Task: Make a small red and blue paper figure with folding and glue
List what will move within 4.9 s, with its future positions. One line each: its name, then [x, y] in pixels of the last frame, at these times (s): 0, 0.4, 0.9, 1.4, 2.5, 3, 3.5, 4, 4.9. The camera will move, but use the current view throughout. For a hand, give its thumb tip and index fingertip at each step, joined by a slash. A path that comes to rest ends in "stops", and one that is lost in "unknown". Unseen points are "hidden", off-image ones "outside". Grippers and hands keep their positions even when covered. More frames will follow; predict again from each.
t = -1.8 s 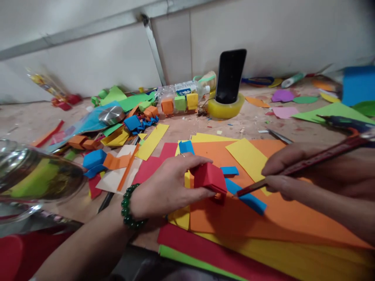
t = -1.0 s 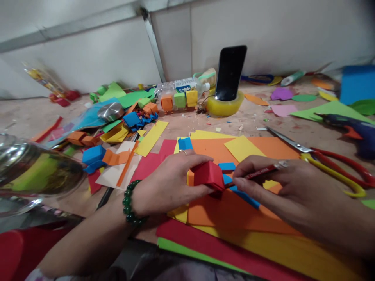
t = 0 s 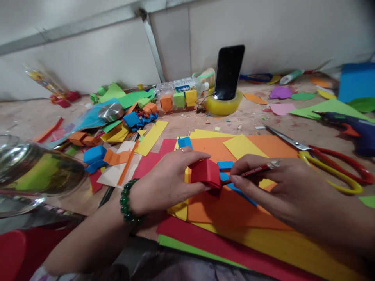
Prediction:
red folded paper figure: [205, 173] [205, 172] [204, 174] [206, 179] [216, 158] [221, 163] [222, 165] [220, 164] [221, 167]
dark red pencil: [253, 172] [250, 173] [248, 173] hidden [304, 230] stops
left hand: [211, 184]/[212, 162] [212, 185]/[210, 164] [213, 187]/[211, 165] [211, 192]/[212, 160] [209, 151]/[206, 133] [217, 164]/[210, 139] [221, 166]/[216, 156] [224, 166]/[216, 148] [218, 156]/[215, 159]

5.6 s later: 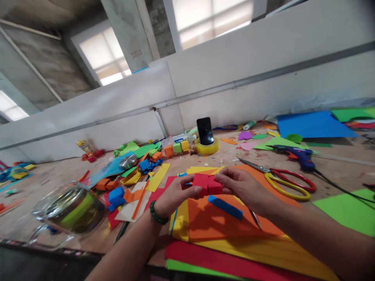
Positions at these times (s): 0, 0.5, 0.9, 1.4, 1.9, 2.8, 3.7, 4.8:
red folded paper figure: [207, 185] [207, 185] [206, 186] [202, 186] [209, 204] [208, 192] [215, 183] [191, 174]
left hand: [204, 187]/[207, 184] [205, 185]/[208, 185] [204, 183]/[206, 178] [204, 181]/[207, 180] [212, 202]/[218, 191] unknown
right hand: [213, 175]/[218, 179] [213, 173]/[218, 179] [213, 171]/[213, 182] [207, 191]/[211, 193] [220, 216]/[201, 184] [209, 201]/[200, 179] [214, 190]/[212, 171] [226, 164]/[219, 155]

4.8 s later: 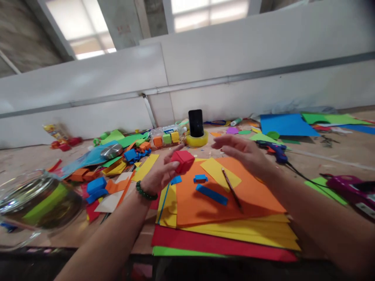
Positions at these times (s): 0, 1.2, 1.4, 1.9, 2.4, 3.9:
red folded paper figure: [182, 162] [194, 169] [194, 170] [195, 172] [195, 173] [198, 175]
left hand: [182, 162]/[186, 147] [191, 171]/[195, 159] [193, 171]/[195, 158] [192, 167]/[195, 157] [196, 168]/[199, 163] [193, 165]/[201, 163]
right hand: [218, 152]/[211, 144] [204, 178]/[203, 170] [205, 179]/[202, 171] [207, 179]/[201, 171] [202, 175]/[199, 167] [203, 182]/[199, 168]

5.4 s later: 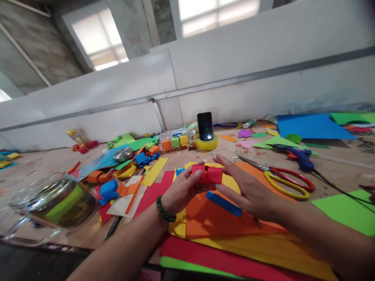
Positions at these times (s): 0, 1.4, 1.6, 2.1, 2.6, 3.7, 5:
red folded paper figure: [207, 175] [214, 193] [216, 194] [212, 204] [205, 189] [187, 166] [191, 175]
left hand: [204, 169]/[207, 162] [216, 191]/[221, 176] [216, 208]/[212, 162] [223, 224]/[228, 200] [217, 201]/[214, 182] [196, 171]/[189, 158] [181, 159]/[179, 156]
right hand: [219, 187]/[214, 158] [219, 203]/[205, 175] [223, 207]/[205, 168] [221, 210]/[203, 184] [222, 198]/[206, 190] [219, 185]/[216, 175] [218, 184]/[218, 181]

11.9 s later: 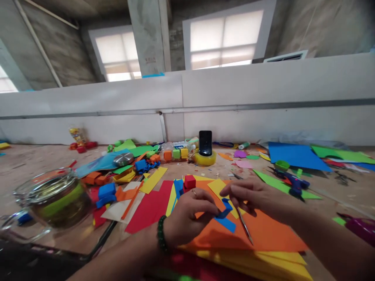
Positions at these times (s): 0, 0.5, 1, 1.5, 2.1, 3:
small folded blue paper piece: [225, 208] [225, 222] [227, 223] [224, 221] [223, 202] [245, 163]
left hand: [217, 213]/[221, 219] [211, 221]/[222, 228] [215, 219]/[224, 228] [218, 220]/[220, 207] [219, 217]/[217, 190] [195, 198]/[189, 189]
right hand: [230, 187]/[225, 198] [234, 228]/[228, 229] [237, 226]/[227, 223] [233, 223]/[222, 213] [228, 204]/[228, 193] [249, 172]/[255, 170]

